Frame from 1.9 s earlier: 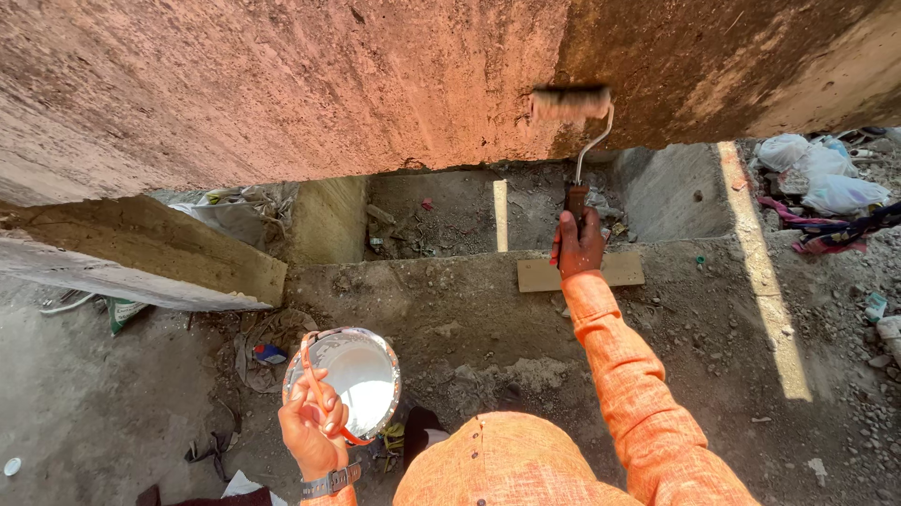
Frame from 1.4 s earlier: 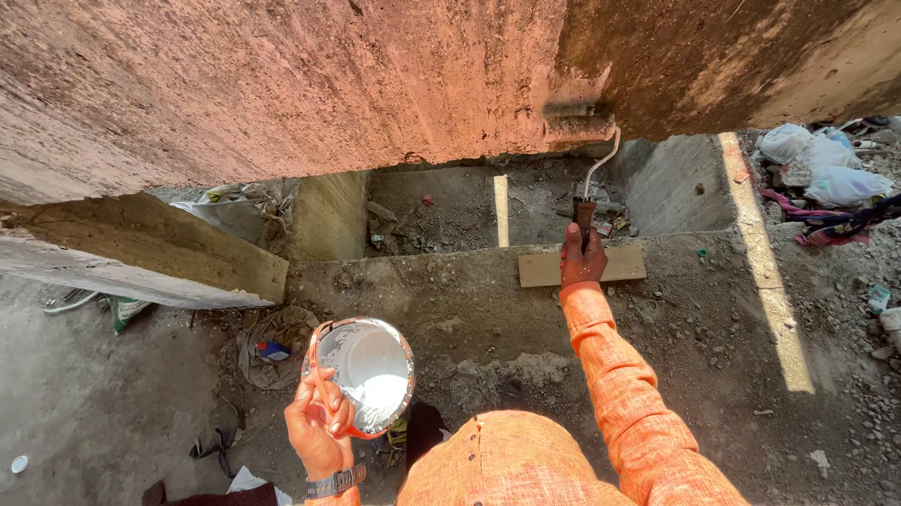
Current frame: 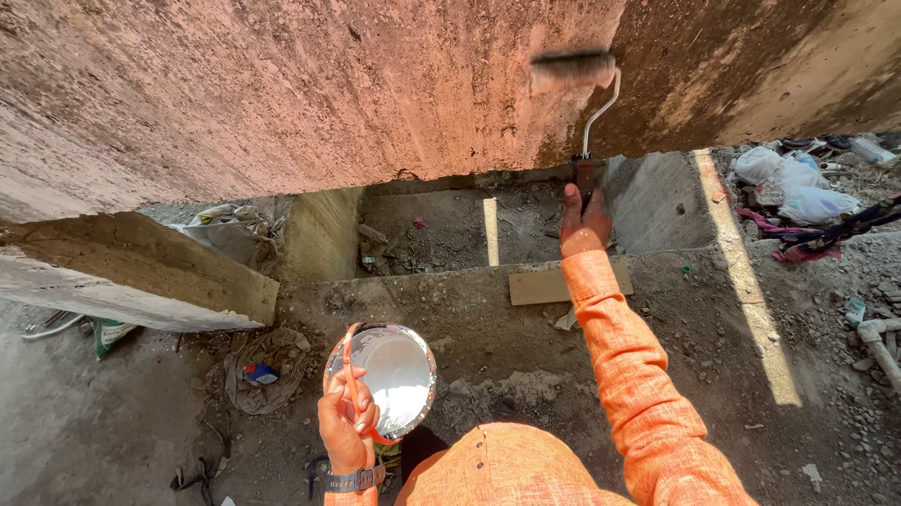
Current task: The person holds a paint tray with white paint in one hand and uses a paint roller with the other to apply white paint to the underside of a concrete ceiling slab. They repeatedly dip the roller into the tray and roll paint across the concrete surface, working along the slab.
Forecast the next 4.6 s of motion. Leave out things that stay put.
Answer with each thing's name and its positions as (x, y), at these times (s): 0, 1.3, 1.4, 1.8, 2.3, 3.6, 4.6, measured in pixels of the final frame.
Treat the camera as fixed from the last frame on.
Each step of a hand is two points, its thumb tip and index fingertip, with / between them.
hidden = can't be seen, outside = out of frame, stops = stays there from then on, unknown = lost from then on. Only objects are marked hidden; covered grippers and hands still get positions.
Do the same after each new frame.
small paint bucket with orange handle: (381, 381) (403, 373) (401, 375) (387, 379) (395, 382) (395, 373) (411, 360)
small paint roller: (588, 124) (589, 94) (574, 67) (588, 110) (598, 190) (586, 217) (592, 174)
left hand: (335, 384)/(359, 372) (364, 373)/(387, 363) (361, 375)/(384, 366) (347, 384)/(370, 372) (352, 383)/(376, 373) (348, 381)/(372, 370) (366, 361)/(389, 355)
right hand: (571, 183)/(578, 188) (564, 174)/(564, 177) (549, 148)/(550, 155) (569, 181)/(569, 179) (591, 231)/(595, 243) (586, 253)/(585, 276) (584, 226)/(582, 246)

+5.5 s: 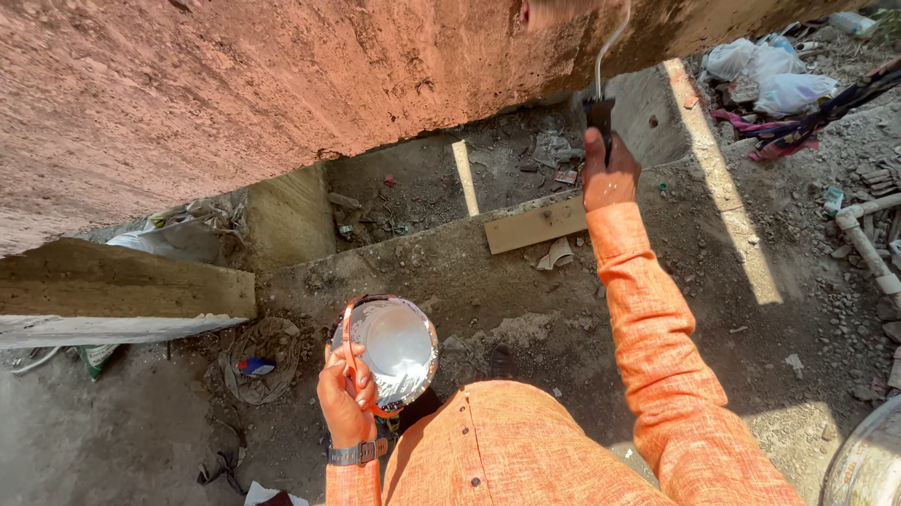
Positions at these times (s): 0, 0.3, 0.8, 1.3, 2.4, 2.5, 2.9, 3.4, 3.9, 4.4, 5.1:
small paint bucket with orange handle: (384, 353) (389, 351) (388, 357) (382, 365) (352, 349) (359, 344) (407, 323) (429, 313) (437, 314) (444, 327) (435, 330)
small paint roller: (598, 67) (590, 77) (579, 87) (595, 40) hidden hidden (574, 81) outside outside outside outside
left hand: (338, 360)/(359, 350) (344, 358)/(365, 350) (346, 363)/(367, 353) (340, 373)/(360, 363) (337, 336)/(357, 330) (341, 330)/(362, 327) (373, 331)/(392, 319) (397, 318)/(416, 307) (405, 320)/(425, 310) (412, 330)/(432, 320) (404, 330)/(423, 320)
right hand: (591, 131)/(594, 155) (585, 140)/(590, 163) (573, 147)/(577, 170) (587, 113)/(577, 143) unknown

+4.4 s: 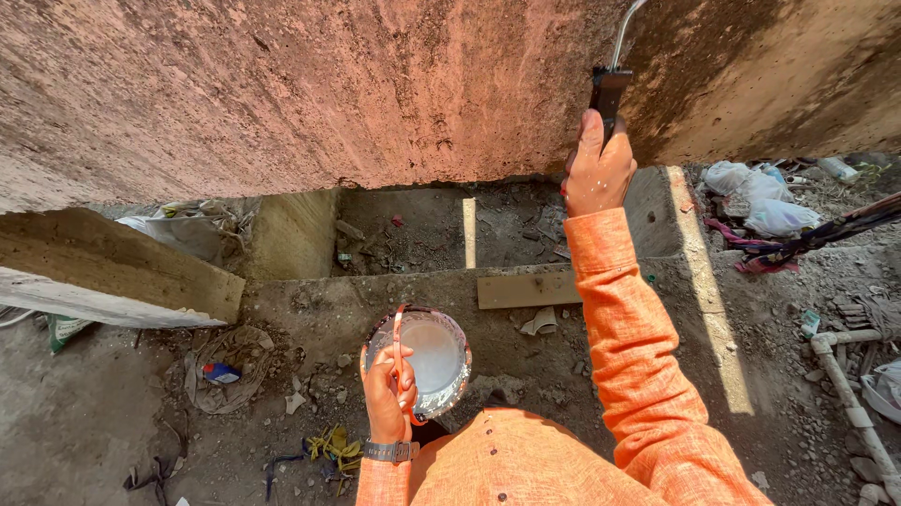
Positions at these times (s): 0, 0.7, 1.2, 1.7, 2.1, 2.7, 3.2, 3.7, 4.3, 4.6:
small paint roller: (615, 59) (628, 60) (601, 106) (605, 74) (619, 44) (597, 57) (549, 213) (545, 222) (598, 205) (613, 185)
right hand: (593, 119)/(585, 139) (598, 137)/(603, 147) (584, 175)/(583, 185) (586, 140)/(590, 142) (595, 134)/(597, 137) (574, 133)/(579, 138) (540, 254)/(545, 271) (539, 256)/(544, 275) (590, 245)/(590, 263) (599, 237)/(597, 255)

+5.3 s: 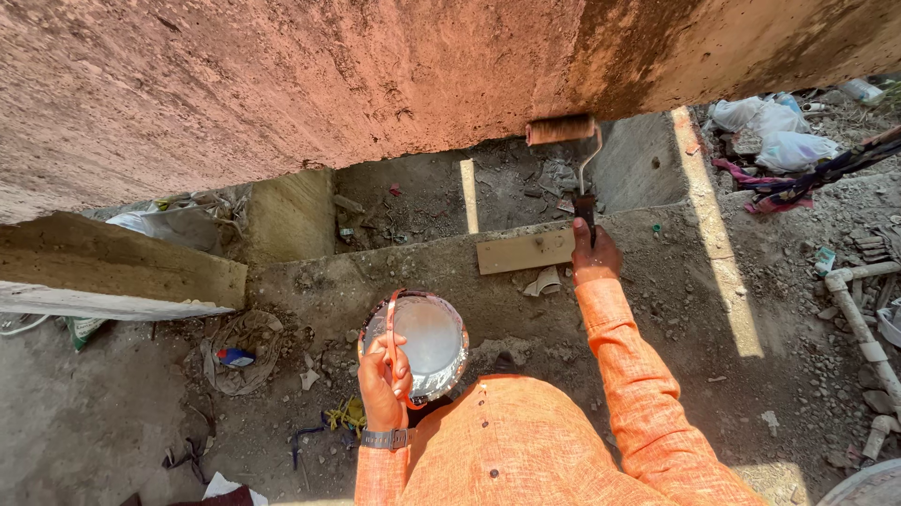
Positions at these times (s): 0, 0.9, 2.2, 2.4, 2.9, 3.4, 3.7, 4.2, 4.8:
small paint bucket with orange handle: (415, 346) (425, 338) (406, 335) (406, 334) (394, 341) (339, 353) (288, 372) (263, 380) (286, 356)
small paint roller: (581, 170) (571, 178) (590, 196) (606, 168) (564, 242) (415, 321) (349, 372) (347, 348) (369, 356)
left hand: (377, 347)/(400, 341) (383, 337)/(407, 333) (366, 338)/(389, 333) (367, 340)/(389, 335) (355, 350)/(376, 344) (317, 355)/(337, 350) (273, 376)/(297, 371) (273, 404)/(296, 397) (277, 374)/(299, 366)
right hand: (577, 214)/(579, 239) (568, 221)/(570, 249) (588, 234)/(589, 263) (597, 226)/(593, 251) (573, 292)/(574, 314) (464, 371)/(476, 348) (364, 395)/(373, 371) (346, 370)/(360, 357) (379, 375)/(397, 354)

